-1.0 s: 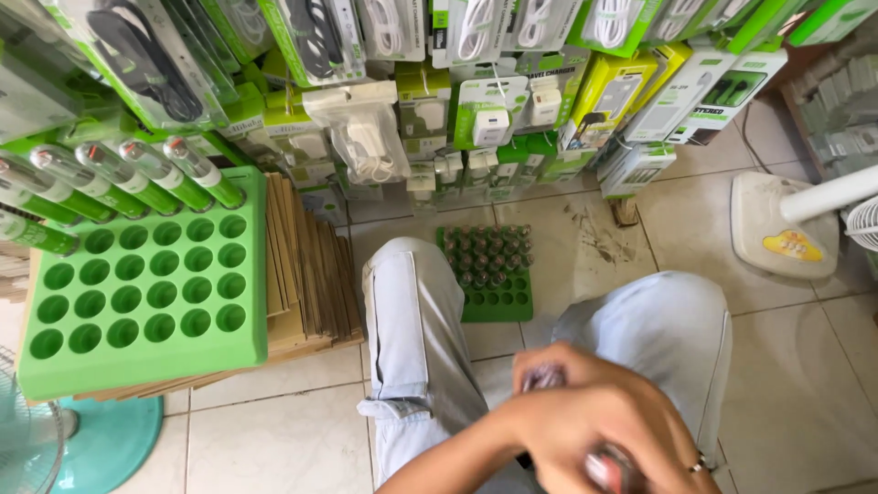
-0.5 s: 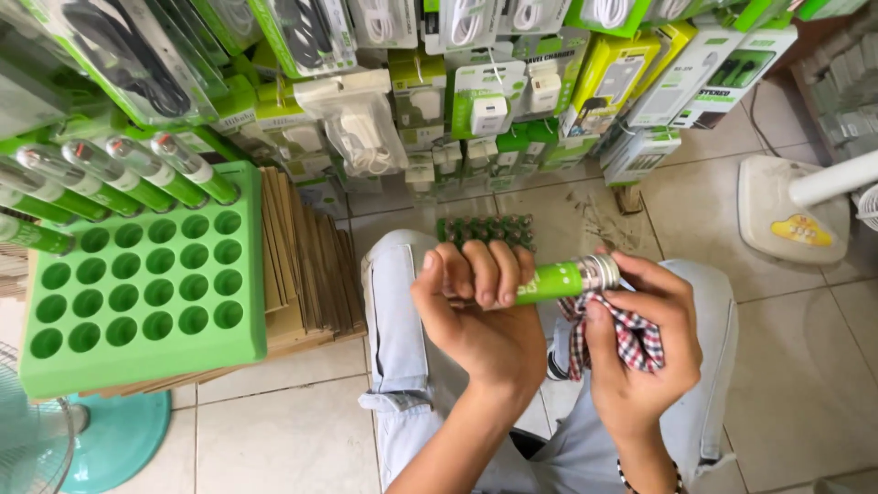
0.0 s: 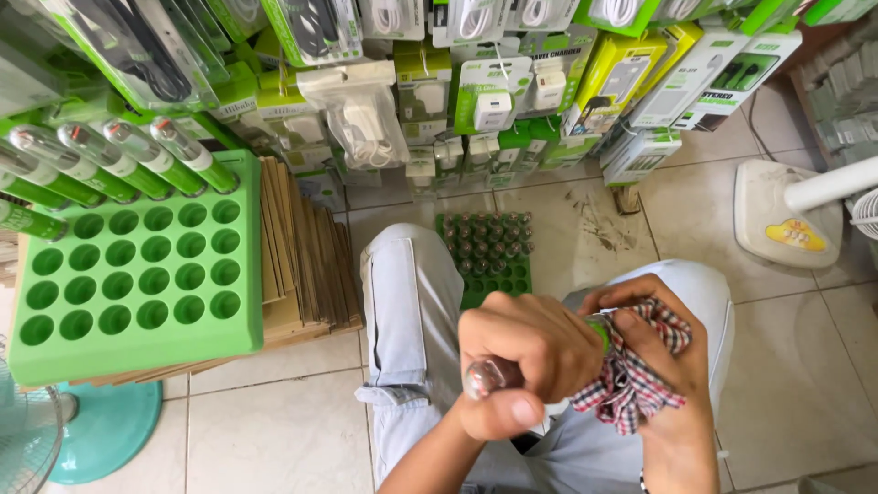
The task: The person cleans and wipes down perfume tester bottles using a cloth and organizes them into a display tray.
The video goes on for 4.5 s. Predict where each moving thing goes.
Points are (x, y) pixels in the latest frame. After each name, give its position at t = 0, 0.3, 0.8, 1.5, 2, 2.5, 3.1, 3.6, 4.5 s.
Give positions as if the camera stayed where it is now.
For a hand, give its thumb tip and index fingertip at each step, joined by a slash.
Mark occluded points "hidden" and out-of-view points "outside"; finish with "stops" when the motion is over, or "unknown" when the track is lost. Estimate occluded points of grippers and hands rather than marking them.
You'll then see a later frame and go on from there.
clear tube bottle with green label: (545, 354) (577, 412) (563, 386) (547, 355) (525, 315) (592, 333) (594, 283) (591, 302) (562, 304)
red, white and black checkered cloth: (634, 370) (621, 379) (584, 425) (599, 380) (607, 317) (590, 361) (578, 305) (607, 313) (597, 269)
left hand: (522, 394)/(509, 383) (612, 488)/(566, 448) (609, 442)/(596, 440) (583, 346)/(553, 366) (542, 301)/(531, 333) (539, 326)/(526, 236) (558, 355)/(530, 323) (542, 354)/(525, 323) (521, 354)/(524, 343)
right hand: (624, 310)/(618, 300) (563, 350)/(542, 339) (514, 439)/(496, 422) (634, 327)/(598, 318) (617, 300)/(584, 285) (560, 344)/(598, 288) (672, 270)/(579, 261) (722, 296)/(624, 241) (584, 221)/(593, 239)

